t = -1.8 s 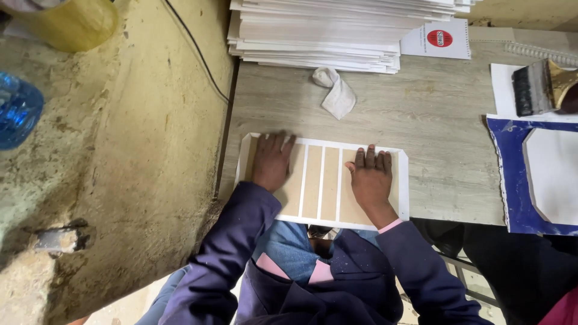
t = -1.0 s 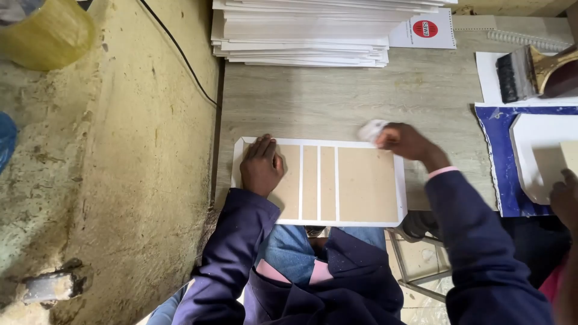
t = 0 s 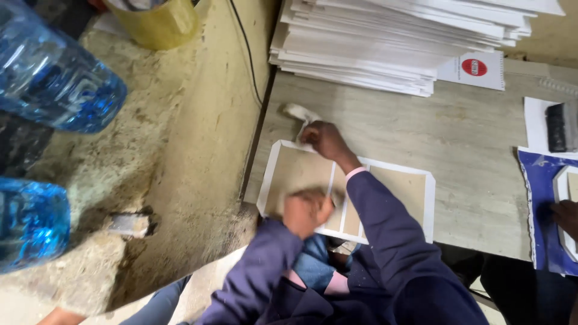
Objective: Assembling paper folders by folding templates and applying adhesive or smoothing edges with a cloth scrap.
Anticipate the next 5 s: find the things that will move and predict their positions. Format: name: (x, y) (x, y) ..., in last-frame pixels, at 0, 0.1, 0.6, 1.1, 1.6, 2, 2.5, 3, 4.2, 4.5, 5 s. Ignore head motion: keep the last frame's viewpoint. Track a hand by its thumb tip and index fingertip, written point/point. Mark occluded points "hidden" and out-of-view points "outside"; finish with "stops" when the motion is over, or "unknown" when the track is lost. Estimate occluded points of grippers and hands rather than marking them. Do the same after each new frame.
white-edged cardboard folder cover: (343, 192) (343, 192) (342, 218) (355, 230) (390, 174) (350, 184) (347, 183) (346, 190) stops
white cloth scrap: (302, 119) (314, 112) (331, 94) (331, 94) (331, 94) (331, 94) (331, 94) (331, 94) (331, 94) (331, 94) (383, 146)
left hand: (329, 198)/(319, 205) (336, 235)/(328, 250) (298, 212)/(286, 207) (341, 235)/(310, 184) (319, 174)/(318, 164) (313, 144)/(300, 138) (335, 151)/(335, 141) (347, 167)/(350, 151) (316, 156)/(314, 149) (319, 161)/(319, 149) (317, 159)/(319, 152)
right hand: (310, 137)/(306, 136) (327, 132)/(321, 123) (347, 168)/(349, 153) (340, 194)/(341, 186) (473, 105)/(463, 100) (414, 162)/(411, 152) (345, 166)/(361, 145) (351, 168)/(352, 161) (366, 168)/(386, 157) (360, 146)/(367, 141) (359, 154)/(361, 149)

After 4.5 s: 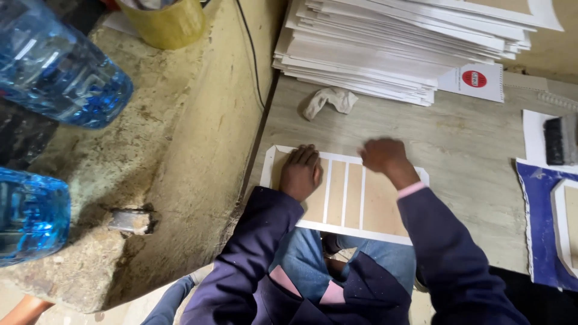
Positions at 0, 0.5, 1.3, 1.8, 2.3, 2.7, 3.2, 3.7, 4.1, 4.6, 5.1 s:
white-edged cardboard folder cover: (344, 193) (344, 193) (344, 193) (344, 193) (344, 193) (332, 229) (349, 219) (354, 216) (352, 219) stops
white cloth scrap: (330, 100) (380, 154) (349, 150) (301, 136) (381, 104) (372, 115) stops
left hand: (316, 167)/(317, 155) (314, 165)/(316, 158) (314, 164)/(310, 150) (319, 171)/(315, 171) (295, 233)/(294, 240) (281, 179)/(283, 171) (315, 144)/(317, 139) (329, 134)/(329, 131) (325, 139)/(324, 135) (315, 147)/(319, 142) (317, 149)/(317, 146)
right hand: (357, 154)/(364, 149) (355, 161)/(358, 157) (326, 162)/(328, 158) (284, 151)/(287, 146) (357, 154)/(364, 131) (370, 217)/(376, 223) (396, 147)/(395, 142) (413, 146)/(413, 147) (411, 150)/(405, 153) (405, 151)/(401, 152) (404, 150)/(399, 151)

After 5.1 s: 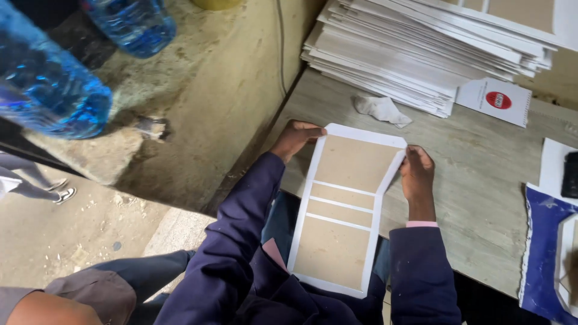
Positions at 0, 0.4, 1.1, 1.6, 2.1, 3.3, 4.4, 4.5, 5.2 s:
white-edged cardboard folder cover: (343, 206) (342, 208) (330, 210) (337, 211) (339, 207) (337, 215) stops
white cloth scrap: (382, 110) (382, 110) (382, 110) (382, 110) (372, 102) (451, 151) stops
left hand: (326, 132)/(327, 130) (328, 126)/(329, 124) (331, 148)/(331, 140) (330, 149)/(332, 143) (337, 147)/(340, 139) (299, 146)/(301, 142) (323, 134)/(323, 131) (322, 134)/(323, 132) (314, 141)/(318, 139)
right hand: (410, 150)/(405, 150) (395, 145)/(389, 141) (338, 152)/(341, 147) (344, 153)/(373, 144) (379, 113)/(379, 102) (337, 223)/(338, 218) (399, 155)/(399, 153) (397, 156)/(396, 155) (400, 156)/(395, 162)

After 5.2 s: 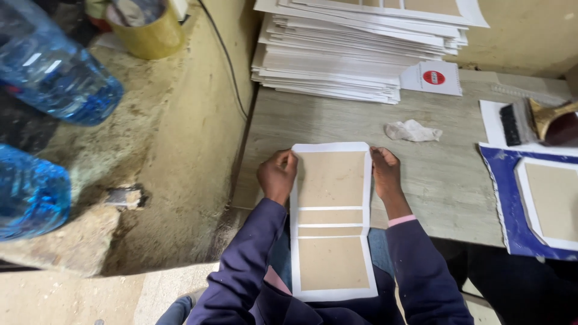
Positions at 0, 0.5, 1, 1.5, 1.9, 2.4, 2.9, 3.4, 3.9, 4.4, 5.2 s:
white-edged cardboard folder cover: (331, 221) (332, 221) (334, 219) (332, 223) (330, 221) (333, 220) (332, 216) (332, 216) (332, 219) (338, 226) (331, 148)
white cloth scrap: (413, 132) (413, 132) (413, 132) (413, 132) (413, 132) (413, 132) (337, 146) (349, 151) (423, 186) (413, 195) (414, 198)
left hand: (289, 157)/(292, 154) (294, 152)/(302, 152) (301, 151)/(304, 152) (309, 167)/(309, 162) (313, 169)/(314, 155) (317, 162)/(320, 150) (317, 163)/(319, 159) (315, 163)/(318, 161) (295, 231)/(292, 235) (309, 225)/(292, 222) (346, 210)/(372, 171)
right hand: (371, 149)/(369, 155) (376, 150)/(375, 155) (378, 155)/(370, 154) (315, 170)/(320, 153) (317, 172)/(319, 162) (328, 171)/(342, 162) (328, 154)/(329, 153) (334, 163)/(337, 165) (395, 189)/(394, 189) (379, 196)/(380, 196) (403, 198)/(403, 195)

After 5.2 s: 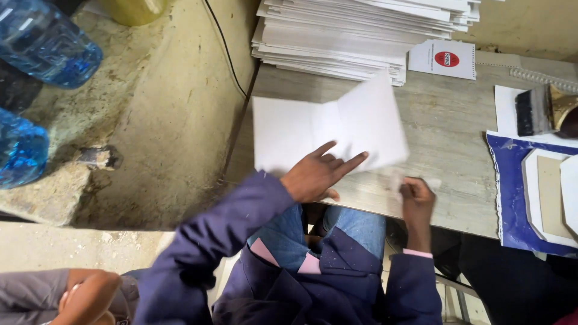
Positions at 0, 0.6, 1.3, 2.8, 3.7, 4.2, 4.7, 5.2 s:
white-edged cardboard folder cover: (330, 129) (333, 142) stops
white cloth scrap: (411, 184) (407, 172) (317, 159) (365, 151) (326, 114) (376, 126) (390, 107) (350, 151)
left hand: (336, 191)/(363, 152) (280, 143)/(285, 167) (299, 130)/(306, 122) (337, 143)/(312, 121) (327, 139)/(314, 123) (331, 140)/(315, 122) (336, 142)/(316, 123) (337, 145)/(316, 125)
right hand: (400, 184)/(402, 181) (417, 169)/(415, 170) (326, 165)/(327, 167) (354, 158)/(356, 161) (332, 121)/(335, 120) (381, 130)/(386, 133) (378, 113)/(384, 116) (356, 154)/(357, 161)

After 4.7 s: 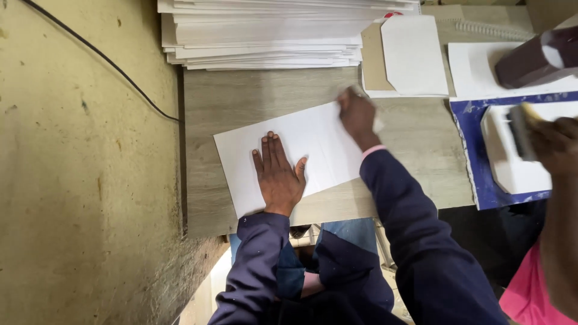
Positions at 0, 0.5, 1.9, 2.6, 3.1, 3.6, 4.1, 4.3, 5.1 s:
white-edged cardboard folder cover: (303, 155) (303, 155) (303, 155) (303, 155) (302, 175) (331, 58) outside outside outside
white cloth scrap: (355, 97) (326, 162) (351, 142) (284, 168) (214, 246) (246, 188) (247, 187) (249, 187) (256, 182)
left hand: (308, 157)/(277, 137) (309, 158)/(278, 138) (265, 170)/(244, 150) (268, 178)/(254, 155) (213, 243)/(199, 227) (250, 201)/(232, 177) (253, 202)/(234, 181) (252, 202)/(235, 180) (256, 197)/(242, 172)
right hand: (339, 102)/(346, 103) (329, 159)/(331, 163) (338, 155)/(344, 157) (283, 171)/(288, 172) (272, 251)/(269, 204) unknown

